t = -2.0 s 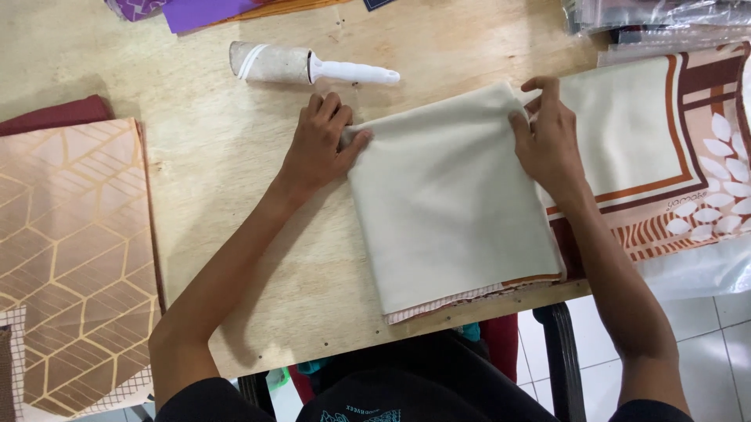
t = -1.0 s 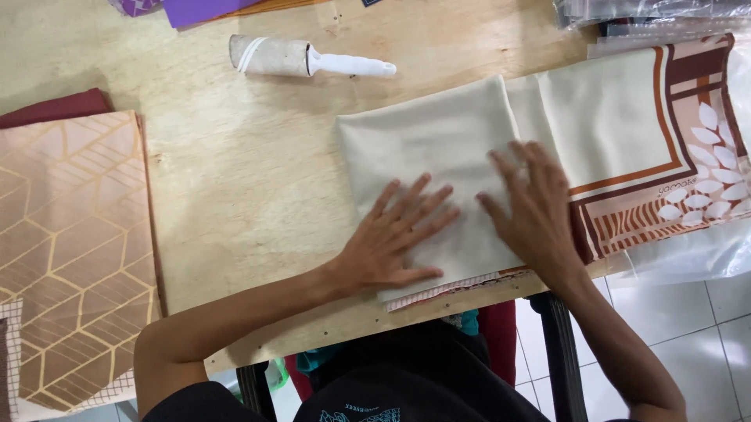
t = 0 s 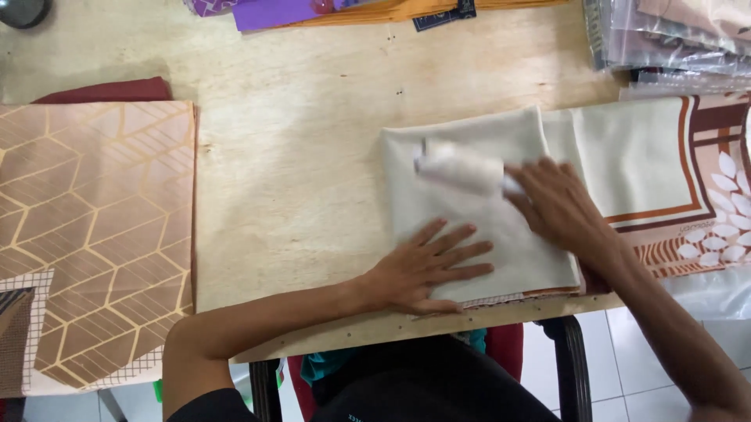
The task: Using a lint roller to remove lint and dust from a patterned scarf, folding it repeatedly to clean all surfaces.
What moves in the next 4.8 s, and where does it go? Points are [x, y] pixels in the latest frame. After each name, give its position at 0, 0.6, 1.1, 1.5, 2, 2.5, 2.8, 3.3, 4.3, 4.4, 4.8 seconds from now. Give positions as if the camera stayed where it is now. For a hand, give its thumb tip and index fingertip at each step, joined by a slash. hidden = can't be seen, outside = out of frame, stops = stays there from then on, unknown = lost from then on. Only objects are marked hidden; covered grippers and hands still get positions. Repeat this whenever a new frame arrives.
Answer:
white lint roller: [483, 175] [499, 133] [453, 113] [432, 132] [440, 188] [440, 321] [458, 256] [458, 264] [507, 282] [573, 284] [522, 277]
left hand: [462, 314]/[495, 269] [464, 314]/[497, 273] [463, 316]/[496, 274] [464, 319]/[499, 276] [467, 154]/[464, 150] [445, 196]/[466, 158] [446, 199]/[466, 157] [446, 197]/[465, 155] [448, 322]/[468, 230] stops
right hand: [505, 192]/[503, 171] [513, 156]/[516, 142] [475, 136]/[468, 114] [455, 148]/[452, 128] [460, 201]/[453, 182] [475, 317]/[455, 297] [483, 272]/[478, 252] [487, 285]/[480, 268] [496, 325]/[513, 313] [548, 317]/[567, 311] [516, 317]/[524, 307]

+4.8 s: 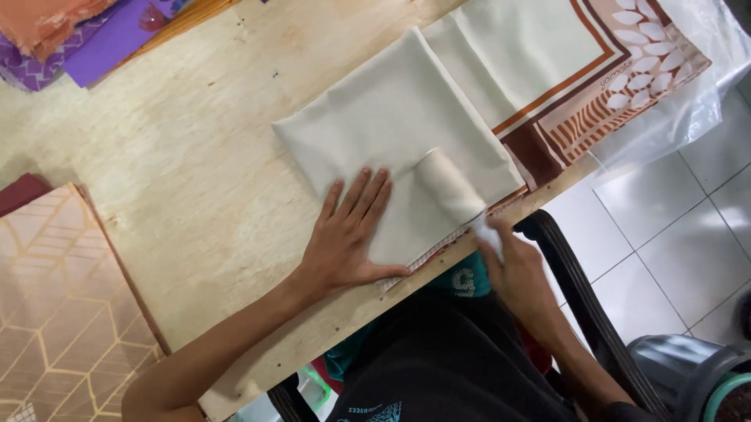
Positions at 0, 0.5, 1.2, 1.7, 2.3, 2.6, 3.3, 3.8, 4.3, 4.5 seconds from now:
white lint roller: [465, 204] [523, 187] [411, 111] [402, 85] [453, 76] [444, 107] [510, 200] [519, 188] [488, 214] [419, 278]
left hand: [414, 280]/[394, 184] [413, 279]/[391, 183] [404, 196]/[355, 114] [404, 199]/[354, 116] [403, 199]/[354, 115] [403, 198]/[354, 116] [471, 145]/[503, 129] [476, 151]/[504, 124] [475, 160]/[509, 138] [478, 160]/[510, 140]
right hand: [478, 243]/[483, 230] [522, 224]/[531, 212] [427, 144]/[432, 126] [421, 117]/[427, 99] [461, 116]/[467, 96] [456, 145]/[464, 125] [516, 239]/[527, 228] [527, 231]/[537, 215] [494, 267]/[502, 245] [448, 314]/[444, 287]

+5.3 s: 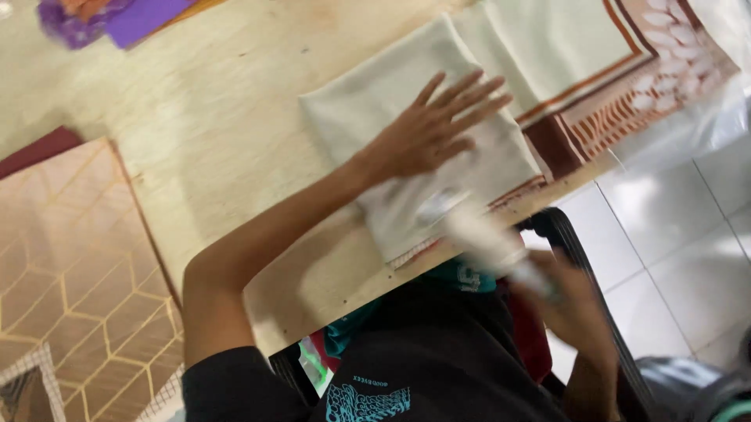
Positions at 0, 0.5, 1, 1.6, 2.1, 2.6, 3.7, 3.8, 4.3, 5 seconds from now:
white lint roller: [498, 251] [381, 157] [374, 132] [344, 133] [336, 85] [387, 217] [414, 243] [427, 271] [417, 252] [426, 300]
left hand: [477, 148]/[504, 108] [431, 273]/[457, 237] [427, 267]/[452, 231] [428, 267]/[452, 233] [361, 144]/[364, 118] [357, 100]/[353, 88] [356, 96]/[350, 85] [357, 96]/[350, 85] [354, 95]/[348, 91] [346, 95]/[348, 100]
right hand: [521, 279]/[523, 256] [408, 153]/[397, 138] [398, 122]/[387, 109] [366, 119]/[357, 104] [369, 91]/[367, 83] [418, 211]/[394, 201] [443, 241]/[422, 229] [453, 256]/[431, 244] [450, 248]/[430, 236] [462, 297]/[450, 276]

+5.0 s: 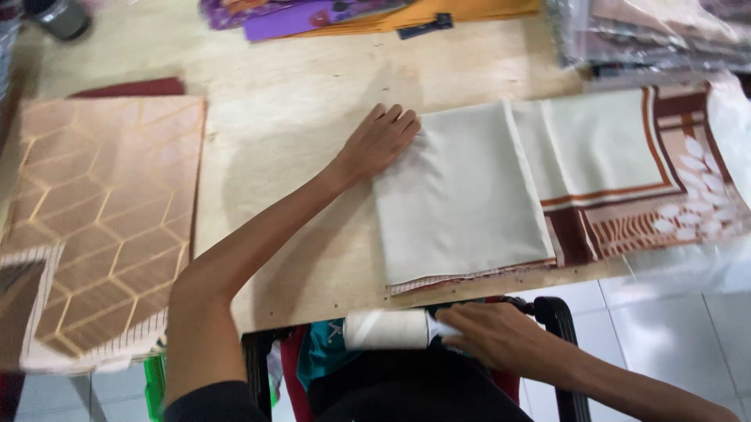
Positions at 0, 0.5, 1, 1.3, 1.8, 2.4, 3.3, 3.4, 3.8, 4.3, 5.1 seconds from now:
white lint roller: [411, 329] [457, 264] [521, 264] [544, 250] [550, 249] [489, 145] [503, 131] [485, 132] [467, 142] [345, 165] [426, 257]
left hand: [405, 130]/[405, 135] [411, 312]/[451, 272] [414, 308]/[456, 271] [412, 306]/[455, 270] [416, 312]/[458, 275] [465, 180]/[453, 120] [469, 75]/[483, 61] [498, 84]/[508, 93] [488, 156]/[505, 142] [486, 159]/[527, 131] [446, 162]/[472, 140]
right hand: [446, 339]/[441, 315] [469, 301]/[475, 286] [511, 310]/[522, 295] [536, 288]/[547, 279] [543, 287]/[553, 277] [498, 176]/[502, 171] [498, 167]/[510, 153] [482, 170]/[493, 156] [463, 181]/[466, 166] [373, 215]/[365, 195] [428, 307]/[439, 286]

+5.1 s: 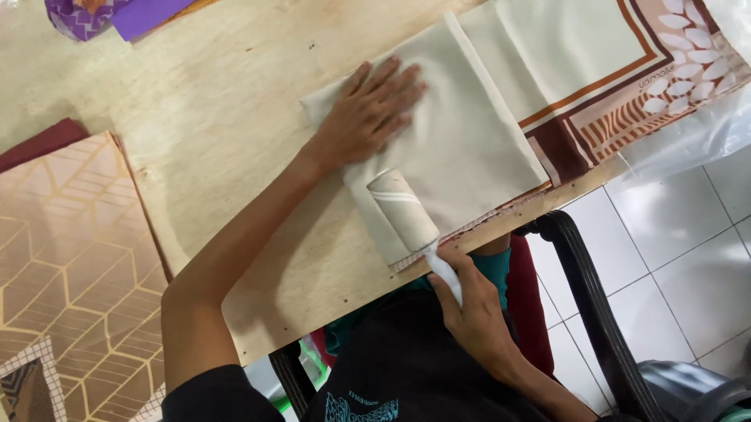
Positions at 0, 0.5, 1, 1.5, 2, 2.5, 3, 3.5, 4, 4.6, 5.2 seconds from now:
white lint roller: [417, 230] [453, 222] [479, 221] [530, 191] [568, 174] [435, 118] [362, 127] [419, 256] [416, 242] [458, 125] [470, 51]
left hand: [405, 117]/[426, 83] [409, 243]/[405, 150] [420, 264]/[416, 160] [423, 275]/[421, 176] [418, 278]/[432, 193] [420, 293]/[448, 257] [394, 74]/[396, 83] [377, 98]/[383, 90] [380, 101]/[384, 92] [429, 252]/[453, 192] [430, 253]/[454, 199]
right hand: [433, 280]/[438, 254] [469, 268]/[473, 251] [489, 265]/[499, 245] [525, 241]/[535, 223] [556, 227]/[569, 218] [463, 157]/[464, 125] [394, 130]/[383, 120] [456, 243]/[431, 236] [457, 240]/[429, 227] [484, 156]/[477, 136] [493, 85]/[491, 64]

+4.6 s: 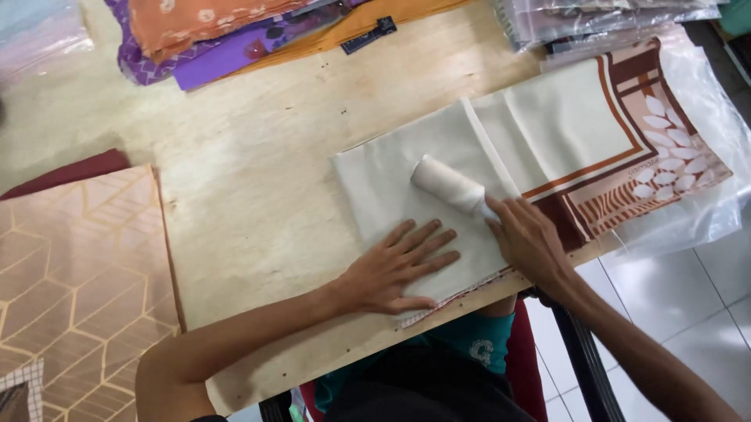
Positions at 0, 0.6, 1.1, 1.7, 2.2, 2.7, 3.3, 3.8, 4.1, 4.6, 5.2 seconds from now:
white lint roller: [467, 195] [481, 135] [558, 139] [535, 228] [543, 227] [564, 254] [414, 313] [323, 332] [234, 375] [325, 323] [524, 133]
cream scarf with brown leaf-patterned border: [523, 176] [523, 176] [523, 176] [523, 176] [523, 176] [523, 176] [529, 176] [499, 187] [433, 213] [400, 222] [400, 222]
left hand: [437, 312]/[462, 257] [438, 313]/[463, 262] [447, 160]/[470, 143] [493, 165]/[514, 135] [494, 165]/[515, 136] [396, 151]/[369, 112] [357, 171]/[338, 145] [320, 176]/[310, 144] [243, 198]/[230, 161] [241, 227]/[212, 184] [399, 293]/[392, 226]
right hand: [489, 225]/[484, 206] [501, 165]/[499, 148] [587, 169]/[583, 152] [564, 226]/[558, 215] [568, 229]/[571, 222] [567, 275]/[566, 239] [434, 321]/[432, 286] [364, 314]/[374, 317] [289, 344]/[296, 345] [378, 323]/[369, 310] [536, 144]/[538, 127]

